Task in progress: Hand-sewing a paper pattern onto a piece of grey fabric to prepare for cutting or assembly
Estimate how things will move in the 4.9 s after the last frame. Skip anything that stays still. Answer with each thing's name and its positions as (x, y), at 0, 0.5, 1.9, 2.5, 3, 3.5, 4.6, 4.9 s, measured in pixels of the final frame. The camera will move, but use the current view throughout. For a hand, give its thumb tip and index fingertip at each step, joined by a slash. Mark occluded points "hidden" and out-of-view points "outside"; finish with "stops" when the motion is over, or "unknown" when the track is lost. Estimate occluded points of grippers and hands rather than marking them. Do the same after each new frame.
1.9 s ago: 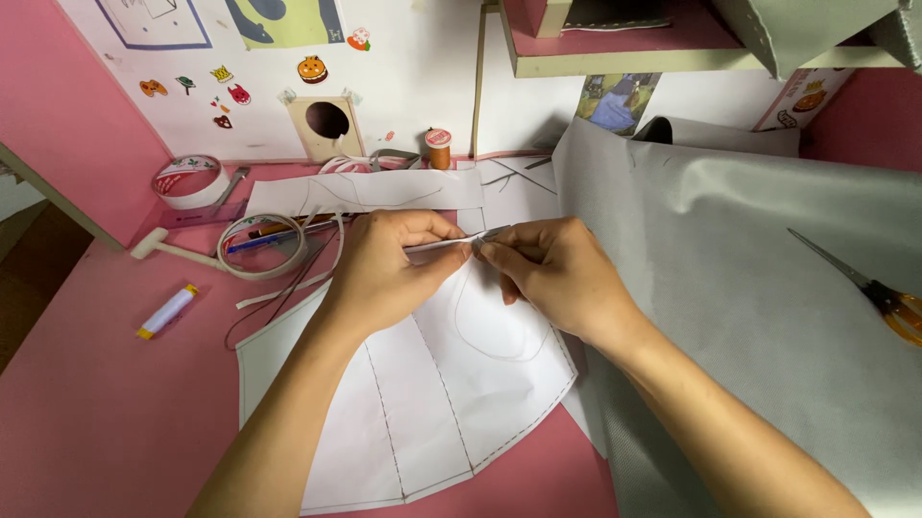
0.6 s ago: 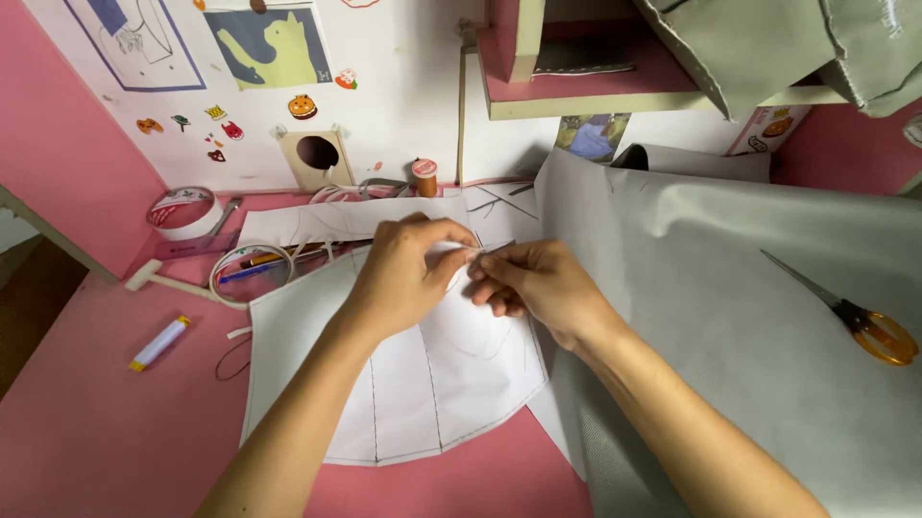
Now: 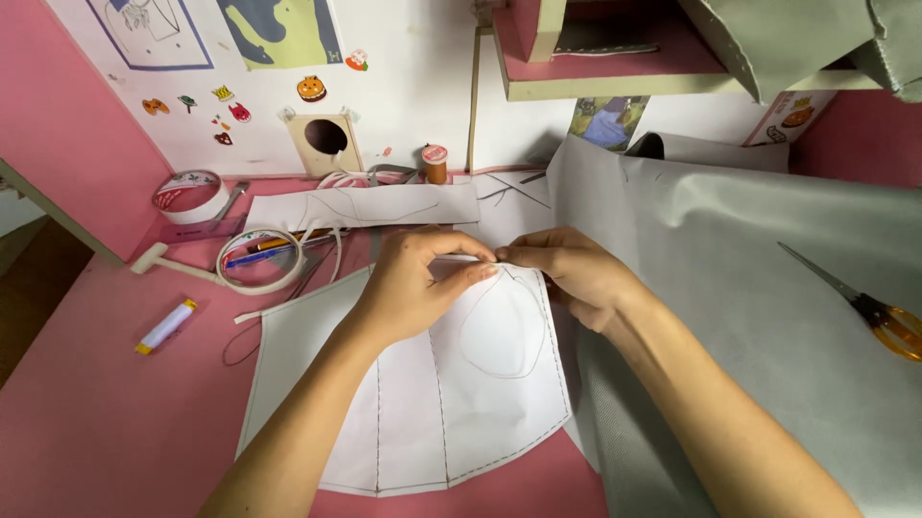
white paper pattern stitched to grey fabric: (411, 374) (410, 382) (397, 387) (401, 386) (405, 399) (392, 383) (406, 368) (407, 369)
sewing needle with thread: (498, 260) (503, 258) (472, 263) (473, 267) (481, 276) (525, 191) (511, 256) (504, 259)
left hand: (490, 268)/(499, 259) (485, 274)/(493, 265) (460, 263)/(467, 253) (462, 278)/(460, 251) (479, 289)/(483, 268) (460, 262)/(469, 257) (482, 254)/(475, 294) (474, 261)/(475, 291)
right hand: (495, 251)/(493, 269) (515, 234)/(511, 248) (485, 272)/(477, 274) (485, 273)/(479, 283) (489, 281)/(486, 287) (539, 197)/(528, 193) (515, 238)/(500, 242) (507, 241)/(494, 242)

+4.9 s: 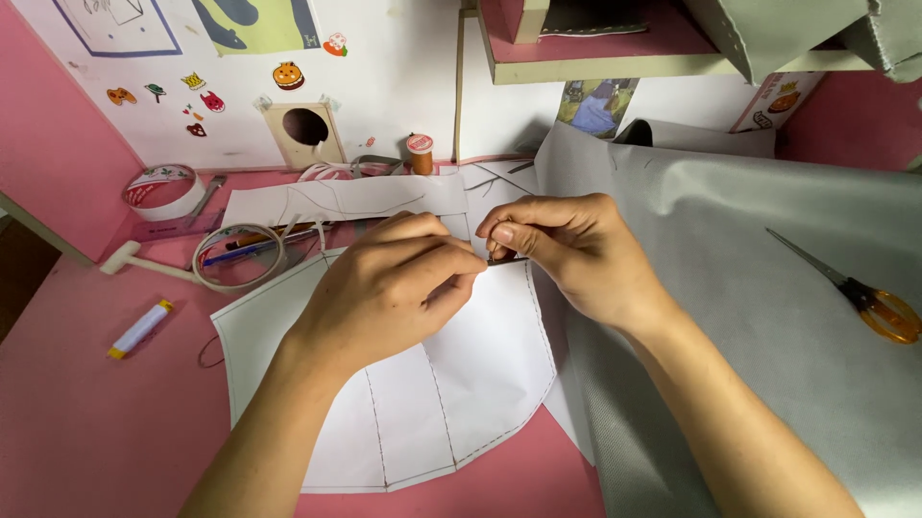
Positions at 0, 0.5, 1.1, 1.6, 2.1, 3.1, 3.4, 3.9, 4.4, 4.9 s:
white paper pattern stitched to grey fabric: (393, 367) (400, 368) (403, 383) (393, 388) (402, 398) (408, 399) (393, 386) (383, 372) (397, 380) (399, 379)
sewing needle with thread: (493, 249) (494, 248) (485, 249) (476, 263) (466, 268) (477, 245) (601, 143) (624, 148) (466, 252) (468, 257)
left hand: (462, 252)/(464, 284) (467, 252)/(474, 270) (470, 266)/(479, 257) (466, 258)/(468, 265) (457, 280)/(455, 281) (461, 289)/(457, 282) (449, 271)/(446, 264) (432, 253)/(432, 249) (458, 252)/(455, 241) (454, 253)/(453, 240)
right hand: (496, 231)/(482, 232) (490, 227)/(483, 222) (481, 235)/(482, 255) (494, 267)/(483, 236) (470, 267)/(478, 272) (471, 245)/(471, 242) (606, 151)/(591, 149) (639, 170)/(613, 156) (474, 266)/(468, 273) (482, 270)/(468, 271)

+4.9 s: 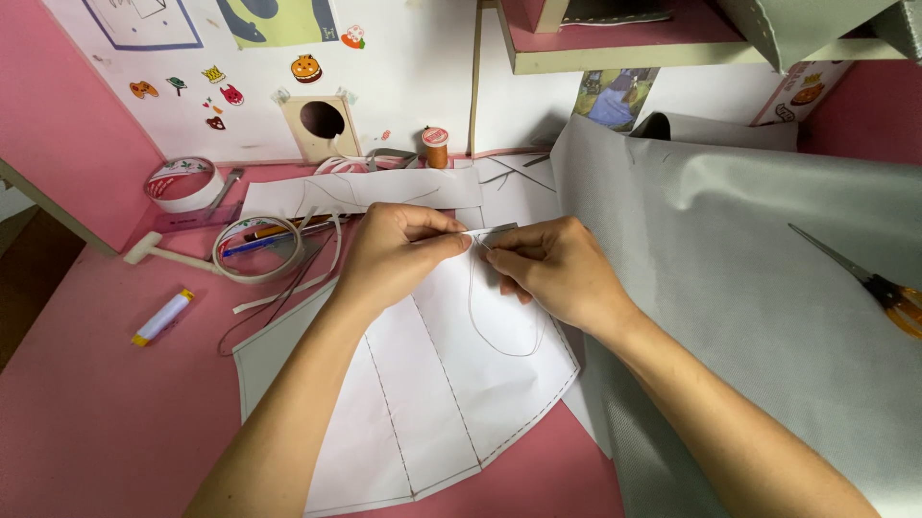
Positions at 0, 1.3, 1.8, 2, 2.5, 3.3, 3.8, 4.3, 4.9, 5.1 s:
white paper pattern stitched to grey fabric: (413, 367) (421, 368) (425, 384) (428, 387) (428, 386) (428, 382) (413, 361) stops
sewing needle with thread: (483, 246) (485, 247) (510, 261) (505, 257) (558, 196) (638, 134) (481, 243) stops
left hand: (469, 242)/(467, 229) (474, 250)/(482, 238) (492, 266)/(504, 252) (497, 269)/(503, 255) (482, 282)/(486, 249) (475, 265)/(483, 256) (464, 237)/(465, 224) (461, 246)/(465, 230) (462, 243)/(469, 231) (469, 244)/(478, 231)
right hand: (497, 259)/(482, 260) (494, 254)/(482, 261) (537, 178)/(537, 230) (507, 246)/(510, 267) (601, 176)/(579, 191) (652, 157)/(632, 145) (487, 251)/(476, 257) (491, 255)/(477, 260) (492, 257)/(481, 261) (498, 255)/(485, 258)

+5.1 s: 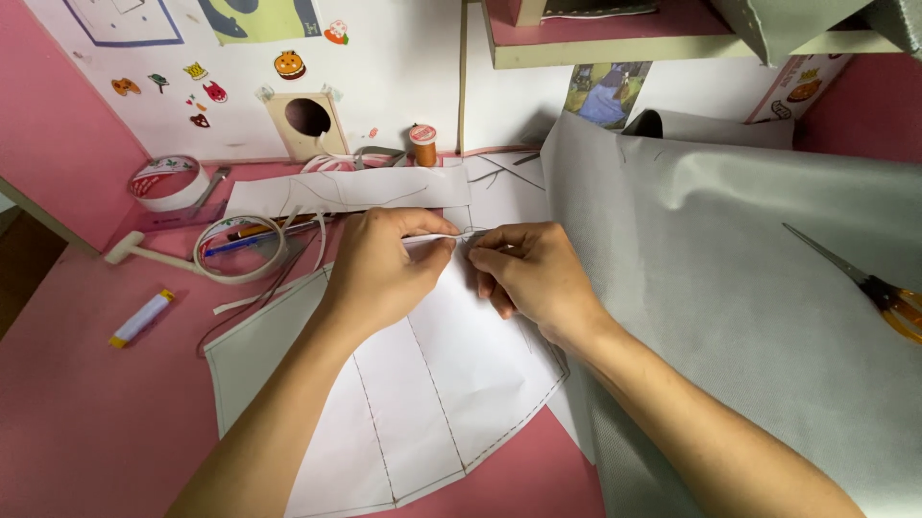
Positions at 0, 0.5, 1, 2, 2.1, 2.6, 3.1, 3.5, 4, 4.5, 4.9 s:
sewing needle with thread: (465, 246) (489, 253) (538, 190) (510, 234) (508, 234) (495, 236) (496, 224) (498, 245) (468, 245) (478, 235) (478, 246)
left hand: (447, 245)/(457, 231) (445, 244)/(451, 232) (474, 226)/(482, 247) (476, 229)/(484, 251) (476, 229)/(484, 251) (470, 227)/(482, 235) (486, 237)/(489, 241) (481, 243)/(492, 244) (456, 242)/(468, 238) (451, 245)/(460, 241) (448, 251)/(457, 244)
right hand: (478, 256)/(465, 259) (496, 252)/(492, 259) (558, 188)/(530, 185) (512, 213)/(496, 215) (511, 213)/(494, 218) (495, 227)/(485, 215) (504, 206)/(499, 226) (496, 225)/(492, 231) (481, 244)/(475, 240) (484, 221)/(484, 221) (503, 257)/(497, 211)

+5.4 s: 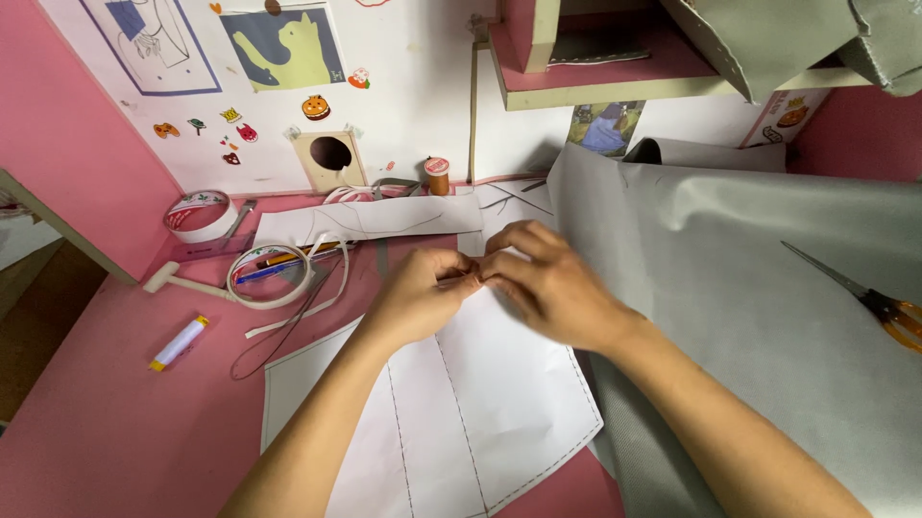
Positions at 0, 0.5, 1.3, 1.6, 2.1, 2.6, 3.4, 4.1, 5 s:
white paper pattern stitched to grey fabric: (426, 403) (418, 395) (425, 382) (427, 381) (428, 379) (429, 378) (431, 392) (444, 394) (414, 396)
sewing needle with thread: (480, 278) (659, 149) (492, 248) (487, 254) (487, 254) (489, 255) (495, 261) (515, 268) (717, 157)
left hand: (489, 278)/(486, 277) (464, 290)/(464, 272) (459, 260)/(460, 253) (465, 254)/(466, 247) (468, 255)/(469, 246) (472, 256)/(470, 247) (480, 266)/(491, 258) (497, 273)/(511, 265) (495, 291)/(502, 286)
right hand: (486, 281)/(486, 283) (653, 161)/(657, 156) (508, 258)/(495, 261) (500, 261)/(489, 270) (502, 263)/(491, 270) (507, 266)/(493, 270) (508, 269)/(490, 280) (517, 246)/(511, 258) (720, 163)/(714, 179)

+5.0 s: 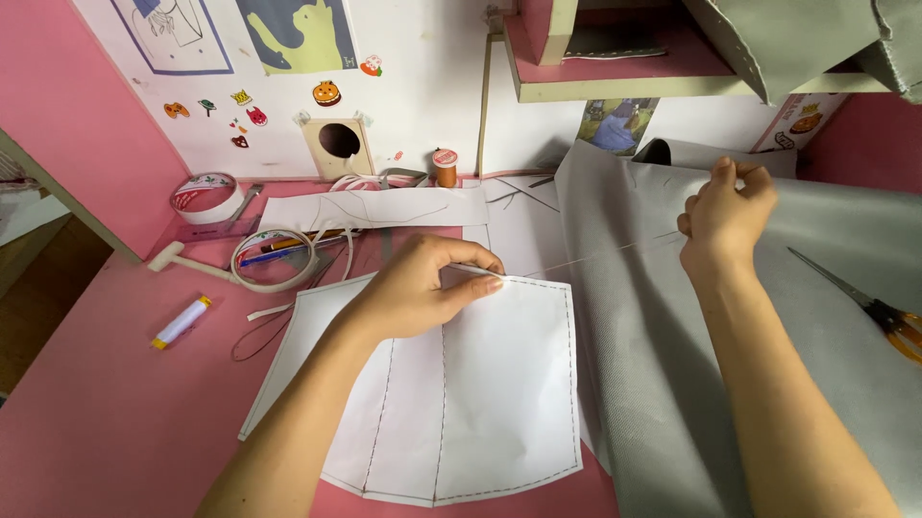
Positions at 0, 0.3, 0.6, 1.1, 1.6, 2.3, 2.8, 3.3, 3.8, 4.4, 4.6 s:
white paper pattern stitched to grey fabric: (412, 383) (408, 377) (405, 376) (401, 385) (404, 384) (407, 381) (409, 394) (397, 371) (405, 354) (414, 358) (414, 357)
sewing needle with thread: (725, 158) (744, 151) (496, 251) (473, 274) (476, 272) (477, 269) (474, 280) (521, 226) (509, 233) (508, 251) (507, 250)
left hand: (497, 282)/(504, 277) (486, 272)/(492, 268) (462, 255)/(463, 260) (460, 276)/(461, 259) (463, 280)/(461, 260) (465, 281)/(462, 262) (474, 285)/(475, 276) (438, 258)/(444, 247) (470, 245)/(477, 261) (487, 251)/(480, 285) (489, 251)/(483, 276)
right hand: (727, 165)/(721, 180) (742, 158)/(736, 168) (519, 246)/(515, 221) (487, 279)/(481, 283) (489, 281)/(481, 282) (491, 278)/(483, 278) (482, 285)/(483, 283) (530, 235)/(517, 227) (527, 210)/(515, 203) (519, 227)/(506, 225) (517, 230)/(503, 225)

